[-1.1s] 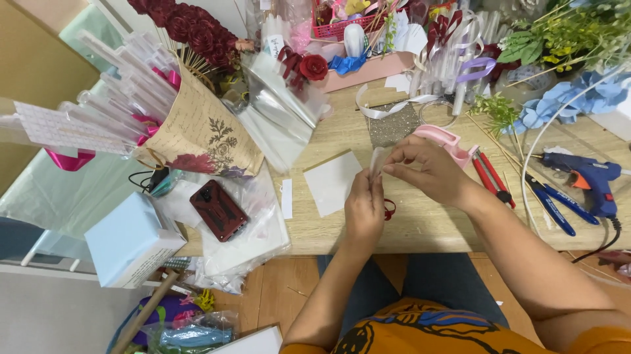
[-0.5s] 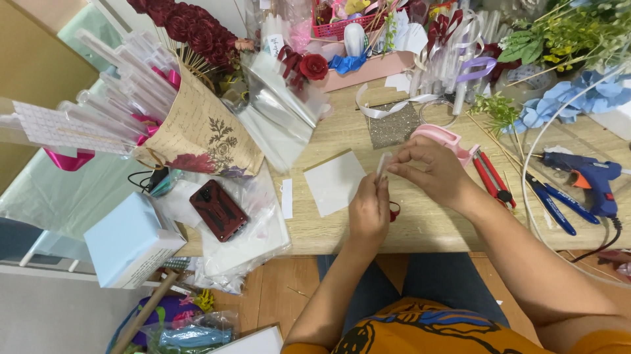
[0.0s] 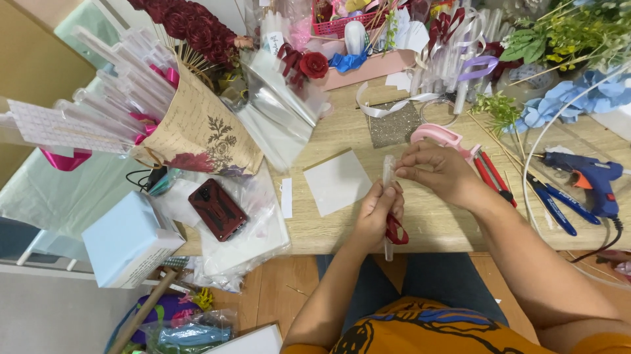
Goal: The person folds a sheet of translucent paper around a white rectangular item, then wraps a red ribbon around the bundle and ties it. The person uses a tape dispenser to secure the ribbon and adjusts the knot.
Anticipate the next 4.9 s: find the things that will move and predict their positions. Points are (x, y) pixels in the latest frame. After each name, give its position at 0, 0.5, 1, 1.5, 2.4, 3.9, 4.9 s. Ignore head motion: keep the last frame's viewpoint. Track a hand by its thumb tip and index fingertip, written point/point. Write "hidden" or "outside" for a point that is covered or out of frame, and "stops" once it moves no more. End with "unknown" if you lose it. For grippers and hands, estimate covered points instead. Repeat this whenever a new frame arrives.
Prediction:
rolled translucent tube with red ribbon: (388, 206) (393, 218) (395, 220) (356, 172) (365, 173) (358, 183) (359, 189)
left hand: (390, 188)/(400, 190) (397, 197)/(408, 204) (394, 195)/(400, 200) (330, 167)/(335, 166) (324, 174)/(332, 165) (325, 180)/(332, 173) (319, 177)/(331, 179)
right hand: (398, 172)/(397, 172) (400, 177)/(399, 172) (400, 180)/(396, 181) (397, 197)/(394, 175) (411, 184)/(415, 174) (417, 196)/(412, 191) (406, 199)/(407, 194)

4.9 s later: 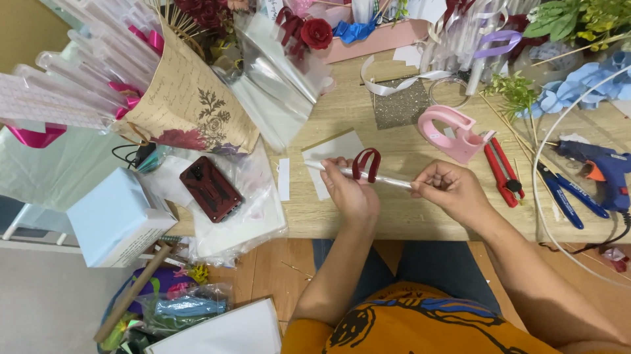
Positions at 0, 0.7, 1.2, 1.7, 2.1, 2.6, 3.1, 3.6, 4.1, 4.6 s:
rolled translucent tube with red ribbon: (363, 175) (386, 155) (384, 175) (386, 173) (388, 180) (385, 181) (381, 185) (376, 184) (372, 174) (376, 176)
left hand: (320, 161)/(334, 164) (387, 188)/(332, 157) (391, 192)/(388, 172) (394, 174)/(383, 183) (399, 200)/(393, 163) (401, 180)/(393, 178) (394, 181)/(387, 183) (393, 177)/(384, 184) (375, 158)/(386, 161) (381, 165)/(381, 177)
right hand: (413, 187)/(414, 182) (433, 167)/(436, 160) (430, 178)/(428, 175) (432, 174)/(433, 170) (427, 177)/(434, 158) (428, 172)/(432, 153) (412, 186)/(418, 161) (416, 164)/(416, 163) (480, 141)/(491, 143) (425, 166)/(436, 131)

